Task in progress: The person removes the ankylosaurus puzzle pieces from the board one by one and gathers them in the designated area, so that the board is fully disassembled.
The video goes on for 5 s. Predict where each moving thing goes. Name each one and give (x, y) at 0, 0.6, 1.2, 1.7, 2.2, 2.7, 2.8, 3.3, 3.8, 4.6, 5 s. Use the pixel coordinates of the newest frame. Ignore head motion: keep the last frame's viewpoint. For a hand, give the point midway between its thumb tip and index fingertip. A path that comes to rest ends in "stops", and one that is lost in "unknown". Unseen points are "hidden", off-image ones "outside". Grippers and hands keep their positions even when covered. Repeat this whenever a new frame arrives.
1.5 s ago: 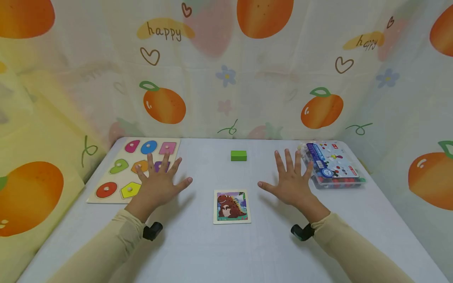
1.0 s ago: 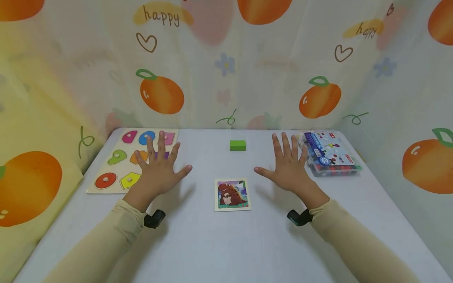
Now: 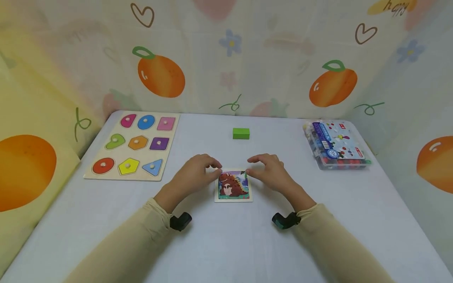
puzzle piece with green leaf and sky: (242, 176) (242, 176) (243, 176) (244, 176) (243, 177) (243, 178) (243, 178) (243, 178) (242, 177) (259, 171) (298, 180)
left hand: (217, 170) (232, 182) stops
right hand: (243, 165) (242, 175) (240, 177) (240, 177) (240, 177) (240, 178) (240, 178) (240, 178) (239, 176) (257, 171) (296, 178)

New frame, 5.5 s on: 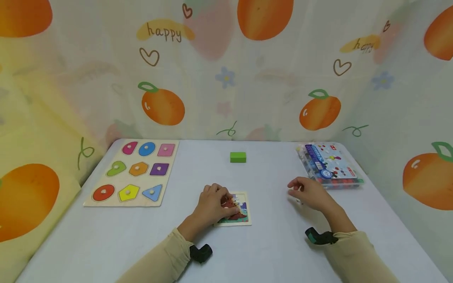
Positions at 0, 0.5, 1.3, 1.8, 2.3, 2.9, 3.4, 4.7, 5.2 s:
puzzle piece with purple sky and spikes: (234, 198) (234, 198) (234, 196) (279, 197) stops
puzzle piece with brown tail club: hidden (222, 198) (222, 198) (222, 198) (222, 198) (222, 198) (222, 198) (261, 196) hidden
left hand: (231, 204) (226, 202) (225, 206) (225, 205) (224, 203) (219, 209) (219, 211) (219, 209) (230, 207)
right hand: (282, 191) (234, 198) (239, 194) (281, 197) (277, 196) (225, 196) (221, 197) (256, 194) (240, 207)

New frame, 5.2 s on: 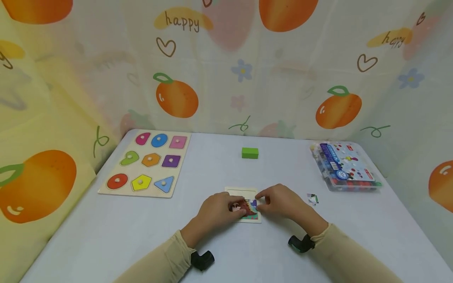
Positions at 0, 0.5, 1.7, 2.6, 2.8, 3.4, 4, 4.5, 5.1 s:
puzzle piece with blue bush: (253, 204) (252, 204) (252, 204) (312, 223) (323, 221) (324, 240) hidden hidden hidden
dark brown dinosaur body puzzle piece: (243, 205) (243, 205) (243, 205) (243, 205) (243, 205) (243, 205) (243, 205) (243, 204) (259, 199)
left hand: (240, 204) (241, 206) (243, 209) (243, 208) (244, 207) (243, 207) (236, 207) (232, 209) (232, 209)
right hand: (251, 204) (250, 204) (249, 202) (307, 223) (318, 223) (317, 240) (251, 206) (240, 202) (258, 199)

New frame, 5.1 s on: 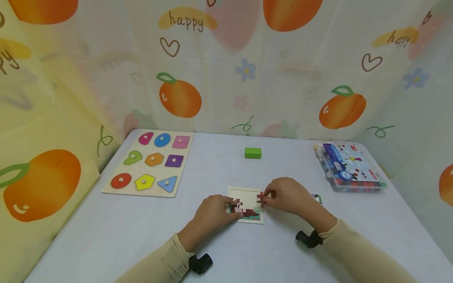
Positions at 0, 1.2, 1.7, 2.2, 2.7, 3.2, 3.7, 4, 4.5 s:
dark brown dinosaur body puzzle piece: (263, 199) hidden (322, 219) stops
puzzle piece with dinosaur head: (236, 204) (236, 204) (236, 204) (248, 195) (299, 214) stops
brown and teal corner puzzle piece: (256, 215) (256, 215) (256, 215) (256, 215) (256, 215) (256, 215) (256, 215) (254, 214) (270, 215)
left hand: (235, 209) (234, 211) (233, 214) (231, 215) (232, 215) (230, 213) (240, 212) (240, 216) (240, 218)
right hand: (261, 199) (249, 206) (236, 206) (251, 198) (300, 215) (276, 206) (252, 212) (252, 215) (268, 219)

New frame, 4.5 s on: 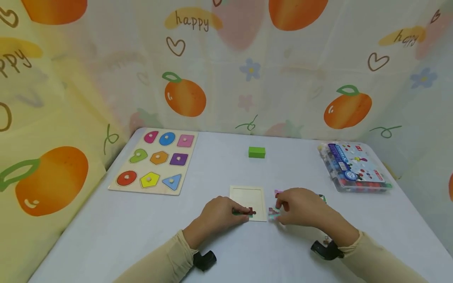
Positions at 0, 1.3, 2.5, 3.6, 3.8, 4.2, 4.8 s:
brown and teal corner puzzle piece: (274, 214) (308, 241) (308, 241) (308, 241) (308, 241) (308, 241) hidden
puzzle piece with dinosaur legs and grass: (250, 212) (250, 212) (282, 212) hidden hidden hidden (280, 213)
green corner puzzle piece with dinosaur foot: hidden hidden (238, 211) (237, 210) (236, 211) (268, 219) (284, 238)
left hand: (244, 216) (238, 210) (234, 213) (231, 206) stops
right hand: (273, 217) (262, 214) (284, 213) (237, 208) (239, 208) (267, 218) (281, 236)

